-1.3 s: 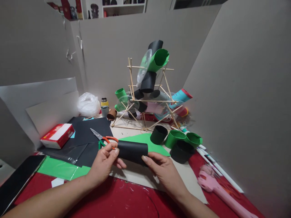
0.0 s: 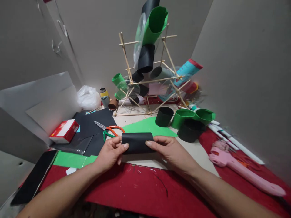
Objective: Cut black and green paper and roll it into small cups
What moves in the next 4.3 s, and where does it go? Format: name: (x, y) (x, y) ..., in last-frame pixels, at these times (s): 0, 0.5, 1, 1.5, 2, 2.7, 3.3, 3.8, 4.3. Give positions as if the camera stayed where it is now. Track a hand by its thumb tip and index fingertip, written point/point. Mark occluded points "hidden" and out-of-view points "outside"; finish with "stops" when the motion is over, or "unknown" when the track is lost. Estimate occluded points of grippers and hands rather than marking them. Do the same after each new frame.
left hand: (131, 144)/(133, 141) (129, 141)/(127, 145) (129, 139)/(126, 142) (130, 142)/(125, 145) (131, 142)/(131, 141) (132, 145)/(132, 141) (133, 145)/(132, 141) (132, 143)/(132, 143) (133, 144)/(132, 146)
right hand: (145, 143)/(146, 147) (147, 142)/(149, 148) (148, 143)/(152, 150) (147, 144)/(149, 150) (147, 141)/(150, 149) (146, 145)/(144, 147) (145, 145)/(145, 148) (145, 145)/(143, 146) (144, 148)/(148, 154)

